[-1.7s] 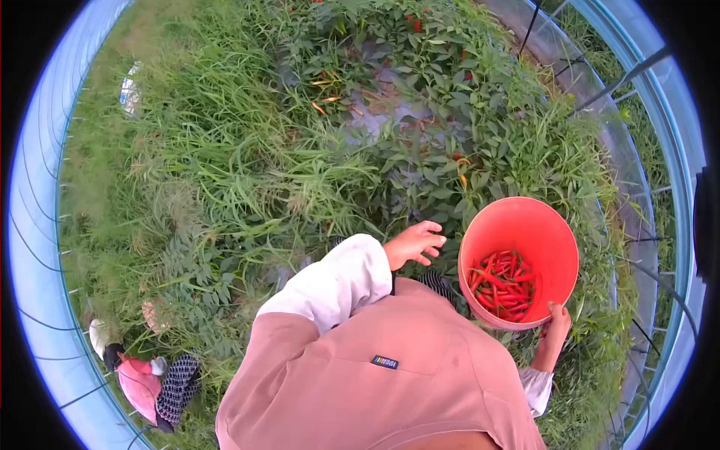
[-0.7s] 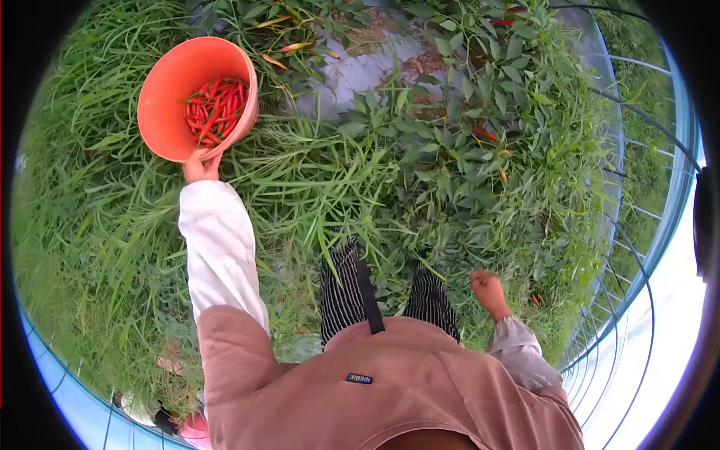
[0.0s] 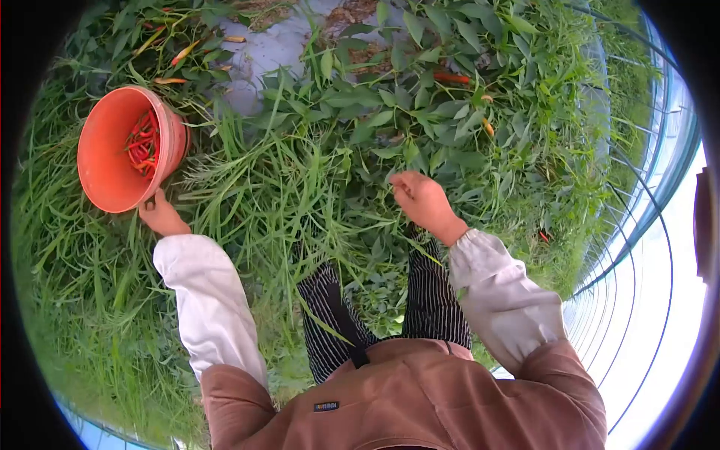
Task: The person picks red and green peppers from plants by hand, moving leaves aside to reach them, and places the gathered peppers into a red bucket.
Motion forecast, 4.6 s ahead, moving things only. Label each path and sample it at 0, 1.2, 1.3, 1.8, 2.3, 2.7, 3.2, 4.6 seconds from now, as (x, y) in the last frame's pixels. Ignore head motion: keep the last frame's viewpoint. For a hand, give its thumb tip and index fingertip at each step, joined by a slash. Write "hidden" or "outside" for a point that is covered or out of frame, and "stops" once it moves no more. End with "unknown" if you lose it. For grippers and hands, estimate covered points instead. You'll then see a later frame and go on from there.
bunch of red chili peppers: hidden hidden (377, 102) (377, 102) (395, 138) (405, 160) (334, 188) (212, 23)
left hand: (158, 186)/(144, 193) (379, 157)/(377, 149) (389, 164)/(388, 156) (344, 125)/(344, 120) (352, 137)/(353, 130) (387, 173)/(381, 169) (288, 171)/(284, 173) (181, 85)/(171, 76)
right hand: (398, 190)/(396, 180) (402, 113)/(403, 101) (385, 116)/(386, 100) (404, 150)/(399, 146) (405, 152)/(394, 146) (390, 151)/(377, 140) (397, 156)/(386, 143) (425, 163)/(418, 164)

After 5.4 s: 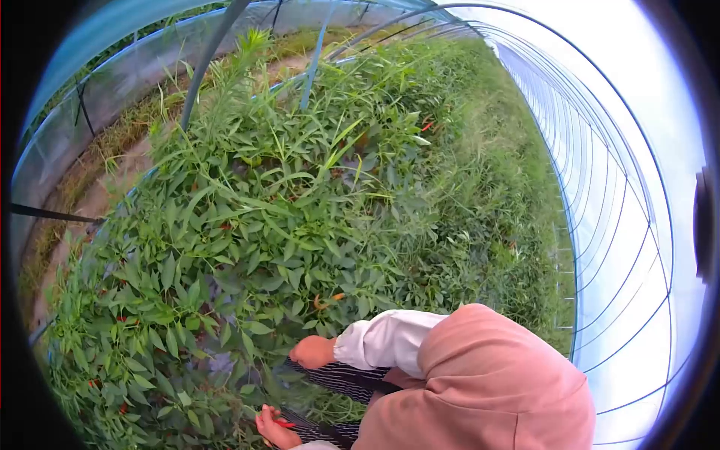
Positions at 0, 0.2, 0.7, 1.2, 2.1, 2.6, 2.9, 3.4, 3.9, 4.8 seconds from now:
bunch of red chili peppers: (283, 423) (281, 424) (274, 447) outside (124, 393) (159, 404) (174, 407) (166, 386) (173, 393) (157, 392)
left hand: (268, 408)/(264, 406) (258, 413)/(265, 419) (254, 442)/(260, 441) outside (119, 393)/(112, 387) (148, 381)/(138, 370) (162, 385)/(156, 378) (166, 389)/(160, 384) (173, 396)/(165, 388) (158, 390)/(144, 384)
right hand: (303, 363)/(300, 359) (289, 369)/(285, 366) (244, 397)/(239, 395) (154, 409)/(143, 407) (157, 387)/(151, 382) (115, 338)/(117, 340) (113, 319)/(116, 320) (101, 304)/(103, 310) (130, 301)/(135, 300) (180, 296)/(178, 295)

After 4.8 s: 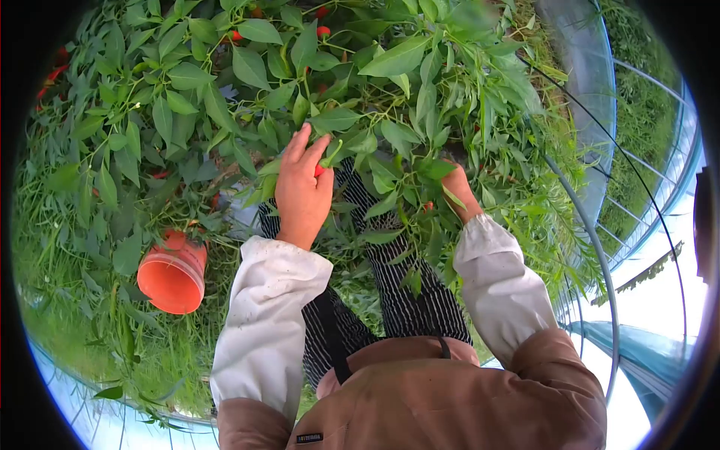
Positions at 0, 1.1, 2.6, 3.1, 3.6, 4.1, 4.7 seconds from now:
bunch of red chili peppers: (318, 171) (346, 204) (409, 249) (417, 251) (430, 265) (424, 269) (434, 257)
left hand: (319, 168)/(323, 137) (358, 208)/(360, 180) (420, 260)/(408, 241) (429, 259)/(417, 245) (437, 270)/(433, 242) (435, 271)/(429, 250) (444, 254)/(438, 233)
right hand: (431, 177)/(427, 169) (447, 29)/outside (457, 315)/(449, 310) (390, 175)/(399, 166) (456, 273)/(456, 261) (440, 86)/(443, 88) (528, 93)/(526, 93)

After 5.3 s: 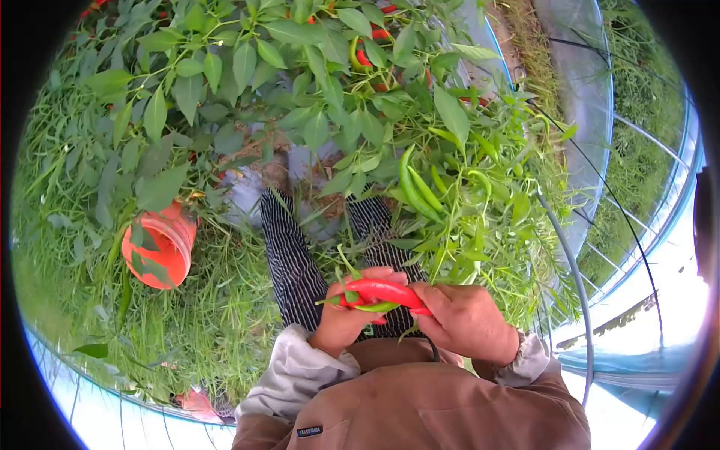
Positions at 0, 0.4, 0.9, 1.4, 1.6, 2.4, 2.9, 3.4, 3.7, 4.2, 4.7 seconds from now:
bunch of red chili peppers: (377, 295) (291, 321) (270, 290) (141, 251) hidden hidden hidden hidden hidden hidden hidden
bunch of red and orange chili peppers: hidden hidden hidden hidden hidden hidden (378, 32) (428, 13) (366, 67) (343, 151) (343, 153)
long red chili pepper: hidden hidden hidden hidden hidden hidden hidden (365, 49) (365, 49) (366, 53) (364, 67)
left hand: (386, 310)/(386, 269) (244, 342)/(244, 303) (259, 311)/(248, 287) (164, 310)/(161, 308) (216, 273)/(214, 266) (368, 61)/(369, 48) (334, 114)/(329, 114) (318, 134)/(330, 102) (370, 128)/(362, 84) (362, 145)/(370, 142) (367, 150)/(370, 141)
right hand: (420, 319)/(418, 289) (301, 361)/(302, 344) (233, 301)/(237, 279) (312, 262)/(311, 248) (333, 230)/(333, 219) (438, 144)/(429, 138) (396, 21)/(401, 21) (406, 32)/(409, 35) (387, 97)/(391, 85) (378, 70)/(380, 72) (374, 75)/(375, 78)

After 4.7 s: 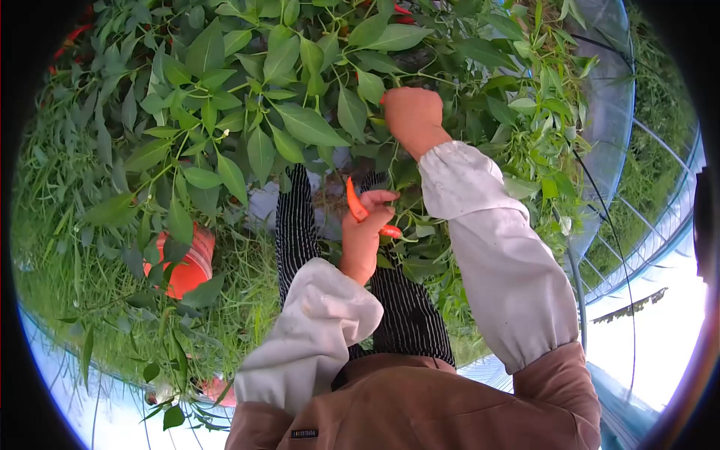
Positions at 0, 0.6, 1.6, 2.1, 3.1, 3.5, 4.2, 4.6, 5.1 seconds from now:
bunch of red and orange chili peppers: (364, 211) (363, 218) (347, 219) (321, 207) (335, 196) (326, 193) (348, 187) (353, 175) (388, 146)
long red chili pepper: (382, 100) (467, 111) (345, 207) (319, 193) (331, 180) (319, 177) (340, 167) (344, 153) (383, 123)
left hand: (388, 209)/(392, 197) (395, 214)/(389, 186) (364, 226)/(365, 216) (353, 215)/(339, 189) (358, 201)/(345, 190) (349, 201)/(338, 191) (372, 203)/(360, 181) (380, 186)/(374, 170) (416, 173)/(413, 144)
right hand: (394, 108)/(394, 110) (435, 171)/(435, 162) outside outside (431, 27)/(438, 28) (419, 44)/(415, 43) (434, 51)/(443, 45) (502, 64)/(503, 65) (435, 55)/(422, 57)

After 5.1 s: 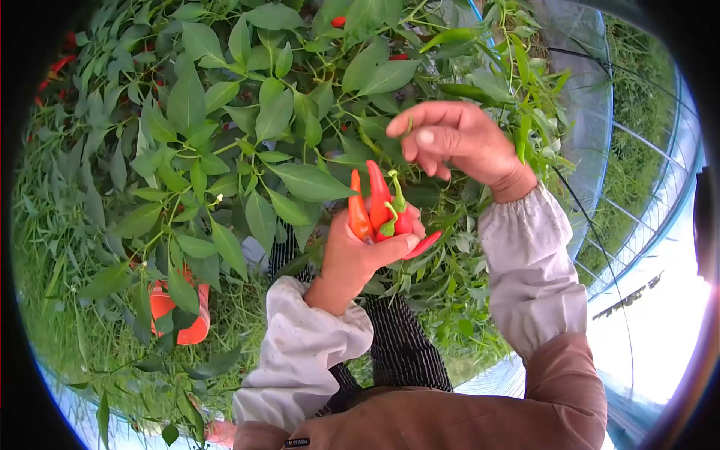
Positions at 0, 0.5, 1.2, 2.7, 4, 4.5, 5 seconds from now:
bunch of red and orange chili peppers: (384, 214) (339, 239) (356, 246) (271, 312) (99, 401) hidden hidden
long red chili pepper: (379, 197) (329, 225) (344, 229) (253, 291) hidden hidden hidden
left hand: (412, 240)/(407, 209) (362, 254)/(358, 231) (380, 264)/(375, 240) (285, 359)/(299, 281) (96, 408)/(89, 394) (61, 312)/(55, 296) (325, 212)/(315, 186)
right hand: (427, 117)/(412, 117) (431, 50)/(429, 53) (439, 69)/(442, 74) (347, 13)/(364, 11) (147, 279)/(150, 249) (286, 1)/outside (344, 229)/(330, 218)

